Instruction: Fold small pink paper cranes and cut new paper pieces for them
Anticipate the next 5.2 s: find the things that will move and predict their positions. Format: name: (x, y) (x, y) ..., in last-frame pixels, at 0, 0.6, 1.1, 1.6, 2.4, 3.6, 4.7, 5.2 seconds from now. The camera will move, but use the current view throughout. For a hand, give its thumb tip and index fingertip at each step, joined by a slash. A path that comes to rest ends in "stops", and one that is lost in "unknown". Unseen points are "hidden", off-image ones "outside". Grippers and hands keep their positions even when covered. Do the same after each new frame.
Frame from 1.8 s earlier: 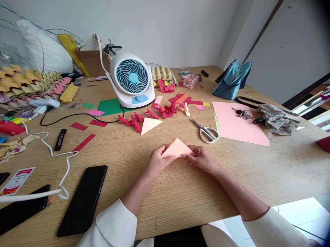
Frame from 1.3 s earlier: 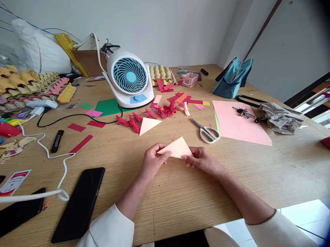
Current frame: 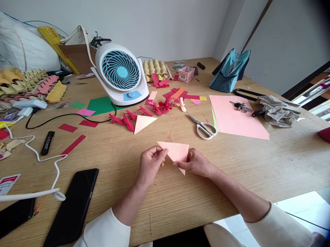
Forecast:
folded pink paper triangle: (176, 153) (174, 151) (173, 153) (170, 154) (163, 152) (165, 158) (170, 149) (169, 149)
left hand: (169, 149)/(166, 156) (164, 147)/(157, 149) (167, 154)/(170, 154) (166, 153)/(171, 153) (159, 149)/(164, 147) (160, 150)/(165, 148) (165, 149)/(163, 156) (164, 148)/(163, 155)
right hand: (174, 165)/(187, 164) (174, 166)/(181, 171) (176, 155)/(179, 161) (174, 161)/(179, 168) (177, 153)/(179, 161) (175, 159)/(182, 164) (182, 146)/(186, 156) (179, 149)/(183, 156)

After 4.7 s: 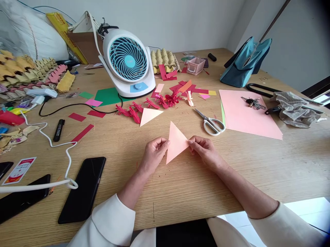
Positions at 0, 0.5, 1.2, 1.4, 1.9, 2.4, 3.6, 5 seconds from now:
folded pink paper triangle: (176, 142) (175, 142) (177, 144) (182, 137) (185, 136) (184, 137) (186, 124) (177, 120)
folded pink paper triangle: (148, 115) (148, 115) (148, 115) (148, 115) (148, 115) (153, 115) (166, 142) (171, 146)
left hand: (171, 142)/(168, 149) (170, 141)/(168, 148) (171, 142)/(169, 149) (166, 140)/(167, 143) (146, 119)/(140, 110) (155, 119)/(144, 113) (159, 149)/(162, 148) (166, 155)/(170, 153)
right hand: (188, 140)/(192, 151) (186, 143)/(189, 150) (186, 142)/(189, 149) (191, 136)/(193, 144) (194, 133)/(196, 141) (193, 133)/(194, 141) (193, 122)/(191, 123) (181, 137)/(177, 131)

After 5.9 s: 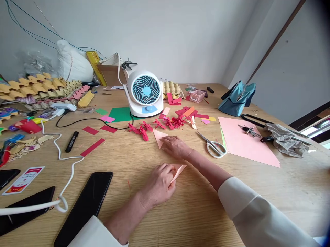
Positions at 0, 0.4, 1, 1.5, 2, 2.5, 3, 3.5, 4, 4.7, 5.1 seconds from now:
folded pink paper triangle: (159, 138) (148, 135) stops
folded pink paper triangle: (177, 171) (174, 167) (178, 172) (180, 170) (178, 171) (179, 167) (177, 161) (178, 163) (176, 167) (176, 175) (176, 174)
left hand: (173, 181)/(180, 175) (170, 177)/(176, 170) (184, 186)/(181, 174) (178, 176)/(177, 174) (172, 176)/(170, 180) (173, 170)/(171, 172) (174, 171)/(172, 170) (173, 169)/(167, 156) (175, 176)/(173, 164) (173, 176)/(174, 178) (173, 176)/(172, 179)
right hand: (163, 149)/(160, 140) (173, 158)/(169, 155) (186, 178)/(182, 176) (187, 174)/(185, 177) (184, 177)/(183, 170) (188, 169)/(189, 164) (188, 168)/(188, 167) (187, 167)/(189, 162) (183, 173)/(184, 165) (181, 179)/(183, 180) (180, 179)/(181, 179)

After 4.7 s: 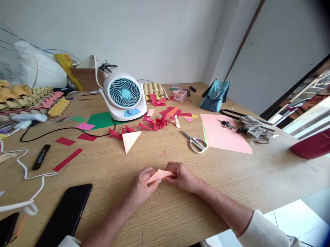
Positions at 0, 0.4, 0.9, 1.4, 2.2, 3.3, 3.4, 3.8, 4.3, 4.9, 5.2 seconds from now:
folded pink paper triangle: (159, 176) (159, 175) (161, 169) (162, 166) (159, 175) (160, 181) (160, 182) (161, 182) (163, 178) (162, 183) (161, 184)
left hand: (158, 177)/(158, 179) (157, 177)/(156, 180) (152, 171)/(151, 176) (148, 169)/(149, 173) (147, 176)/(155, 175) (159, 184)/(165, 176) (163, 190)/(164, 176) (165, 192)/(163, 178) (157, 183)/(160, 184) (154, 183)/(158, 189) (155, 182)/(156, 189)
right hand: (165, 179)/(167, 180) (164, 179)/(165, 179) (170, 172)/(170, 174) (175, 165)/(175, 168) (175, 165)/(172, 168) (170, 174)/(169, 175) (170, 174)/(169, 175) (170, 176)/(169, 176) (171, 179)/(169, 178) stops

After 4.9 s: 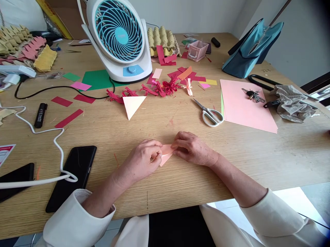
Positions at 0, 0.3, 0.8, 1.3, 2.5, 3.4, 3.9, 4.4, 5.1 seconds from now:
folded pink paper triangle: (166, 154) (165, 154) (166, 154) (165, 155) (165, 154) (164, 152) (163, 150) (165, 149) (165, 146)
left hand: (158, 153)/(161, 159) (158, 152)/(160, 159) (164, 152)/(165, 154) (160, 148)/(162, 154) (165, 151)/(163, 154) (161, 146)/(159, 151) (158, 144)/(156, 149) stops
right hand: (175, 152)/(173, 150) (174, 151)/(173, 151) (173, 150)/(173, 151) (174, 148)/(174, 149) (175, 149)/(174, 148) (175, 146)/(177, 146) (176, 143)/(178, 144) (177, 141)/(179, 141) (178, 139)/(178, 134)

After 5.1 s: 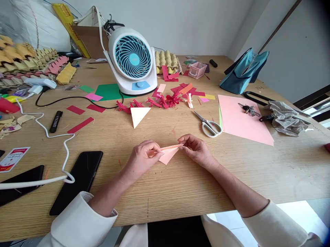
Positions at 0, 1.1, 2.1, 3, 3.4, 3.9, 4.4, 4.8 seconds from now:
folded pink paper triangle: (168, 153) (166, 156) (167, 158) (164, 156) (164, 158) (166, 159) (166, 162) (165, 163)
right hand: (179, 147)/(180, 143) (180, 152)/(182, 156) (183, 156)/(179, 159) (180, 154)/(180, 156) (180, 154)/(181, 155) (179, 156)/(182, 157) (180, 158)/(182, 160) (178, 158)/(173, 159)

